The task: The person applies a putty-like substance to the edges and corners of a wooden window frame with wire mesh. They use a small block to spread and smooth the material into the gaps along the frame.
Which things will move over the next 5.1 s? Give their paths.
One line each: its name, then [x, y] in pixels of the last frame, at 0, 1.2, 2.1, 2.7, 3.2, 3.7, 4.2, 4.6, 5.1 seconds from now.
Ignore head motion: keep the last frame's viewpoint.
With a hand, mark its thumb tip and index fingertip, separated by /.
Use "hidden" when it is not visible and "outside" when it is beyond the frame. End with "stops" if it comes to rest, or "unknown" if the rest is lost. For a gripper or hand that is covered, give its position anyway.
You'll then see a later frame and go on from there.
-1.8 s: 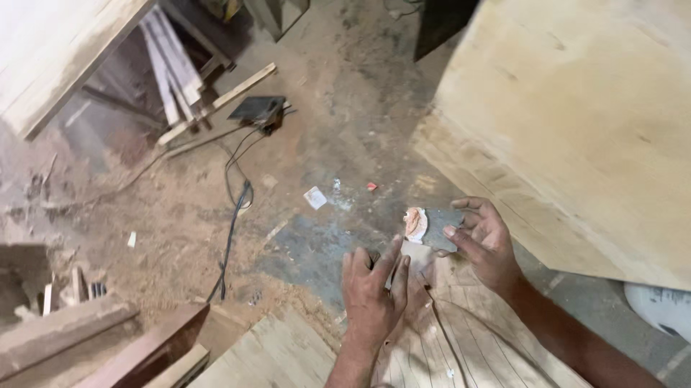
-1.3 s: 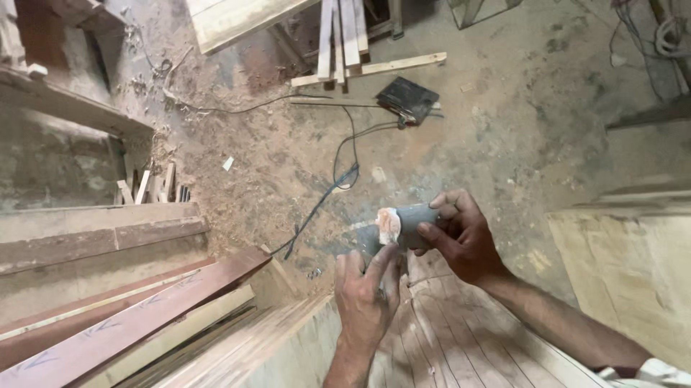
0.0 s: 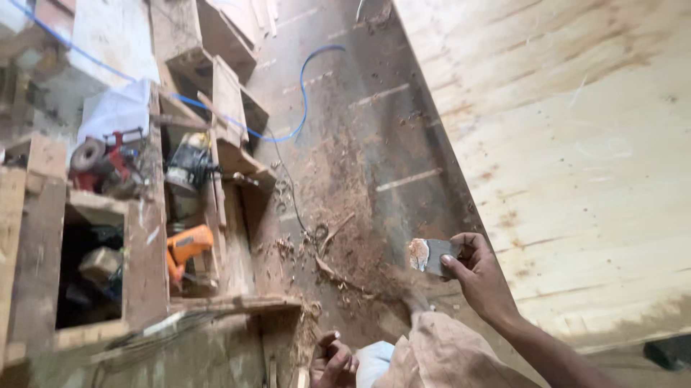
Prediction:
small grey scraper with pink putty: [434, 255] outside outside outside outside outside outside outside outside
left hand: [342, 353]/[334, 333] outside outside outside outside outside outside outside outside
right hand: [447, 258]/[453, 245] outside outside outside outside outside outside outside outside

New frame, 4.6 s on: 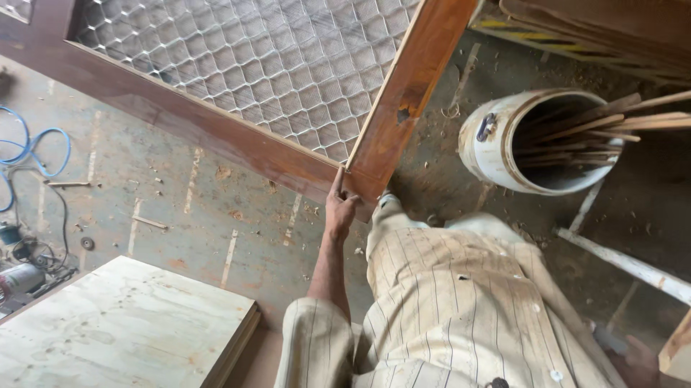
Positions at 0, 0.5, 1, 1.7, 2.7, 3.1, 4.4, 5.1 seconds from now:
small grey scraper with pink putty: [607, 341] [581, 282] [602, 267] [599, 281] [607, 274] [606, 275] [651, 280] [517, 166]
left hand: [357, 204]/[340, 169] [356, 201]/[340, 166] [350, 199]/[343, 164] [344, 190]/[338, 163] [356, 198]/[340, 164] [342, 173]/[333, 151] [390, 171]/[350, 143] [422, 172]/[404, 144]
right hand: [594, 313]/[613, 300] [578, 281]/[598, 261] [613, 277]/[638, 264] [598, 291]/[613, 266] [604, 287]/[622, 262] [599, 277]/[615, 254] [651, 281]/[678, 262] [531, 172]/[540, 149]

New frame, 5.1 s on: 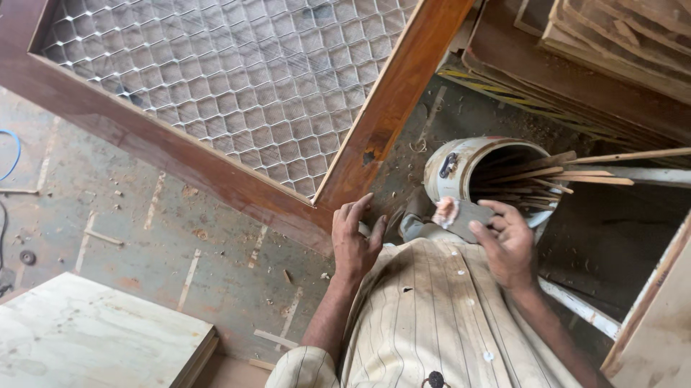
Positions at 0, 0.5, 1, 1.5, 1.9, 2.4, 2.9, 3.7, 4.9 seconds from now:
small grey scraper with pink putty: [465, 219] [439, 205] [465, 119] [487, 36] [504, 22] [503, 15] outside outside outside
left hand: [382, 219]/[366, 193] [407, 210]/[411, 187] [435, 144]/[450, 113] [408, 148]/[395, 138] [374, 133]/[360, 121] [374, 117]/[358, 110] [418, 49]/[394, 35] outside outside
right hand: [477, 226]/[485, 205] [448, 211]/[455, 188] [478, 120]/[477, 101] [499, 32]/[498, 16] [517, 15]/outside [518, 7]/outside outside outside outside

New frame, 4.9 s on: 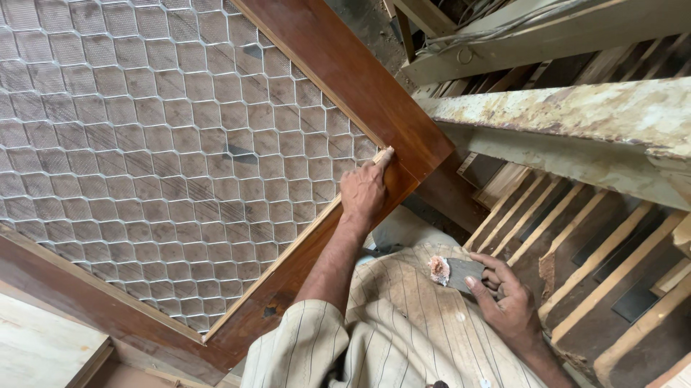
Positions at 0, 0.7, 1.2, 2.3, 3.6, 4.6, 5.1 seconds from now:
small grey scraper with pink putty: [458, 273] [458, 271] [458, 272] [446, 274] [250, 360] [275, 360] outside
left hand: [375, 176]/[390, 148] [387, 177]/[379, 148] [379, 175]/[374, 149] [317, 238]/[320, 210] outside outside outside
right hand: [471, 280]/[472, 258] [472, 280]/[474, 259] [471, 281]/[474, 258] [456, 284]/[462, 255] [259, 371]/[260, 343] [269, 350]/[282, 339] outside

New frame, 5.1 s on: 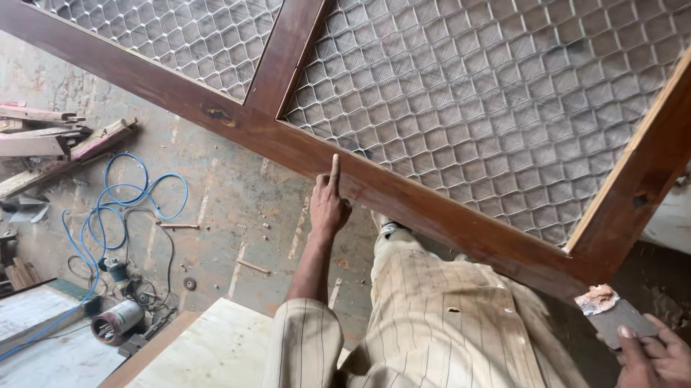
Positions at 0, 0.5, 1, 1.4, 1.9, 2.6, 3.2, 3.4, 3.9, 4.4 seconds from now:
small grey scraper with pink putty: [615, 317] [590, 328] [560, 306] [554, 314] [550, 308] [547, 311] [543, 311] [538, 304] [537, 302] [536, 299]
left hand: [340, 203]/[333, 156] [337, 185]/[342, 148] [335, 176]/[340, 144] [332, 177]/[347, 151] [329, 175]/[344, 146] [327, 169]/[341, 147] [325, 172]/[334, 143] [333, 181]/[332, 151] [346, 181]/[346, 153] [347, 179]/[343, 154]
right hand: [614, 315]/[625, 314] [595, 339]/[601, 341] [568, 321]/[590, 316] [561, 327]/[584, 320] [557, 322]/[579, 314] [554, 324]/[576, 315] [549, 322]/[571, 314] [545, 318]/[566, 309] [543, 313]/[564, 300] [542, 313]/[563, 299]

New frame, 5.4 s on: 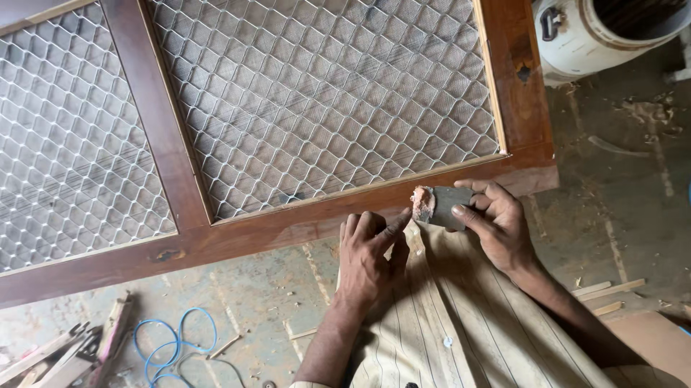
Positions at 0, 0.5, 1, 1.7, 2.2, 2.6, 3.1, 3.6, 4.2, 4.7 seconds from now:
small grey scraper with pink putty: [443, 206] [446, 199] [428, 198] [350, 312] [342, 331] [345, 349] [339, 346] [337, 346] [336, 343] [332, 335]
left hand: [398, 241]/[409, 210] [403, 242]/[419, 223] [236, 235]/[237, 223] [175, 172]/[194, 152] [171, 157]/[190, 151] [165, 152]/[188, 146] [167, 156]/[194, 151] [166, 155]/[187, 155] [167, 155]/[190, 153] [174, 158]/[192, 161]
right hand: [457, 210]/[457, 184] [463, 197]/[461, 174] [433, 205]/[448, 184] [351, 327]/[364, 319] [344, 349]/[358, 346] [344, 370]/[357, 363] [339, 363]/[354, 358] [337, 364]/[351, 358] [336, 361]/[352, 355] [330, 350]/[348, 345]

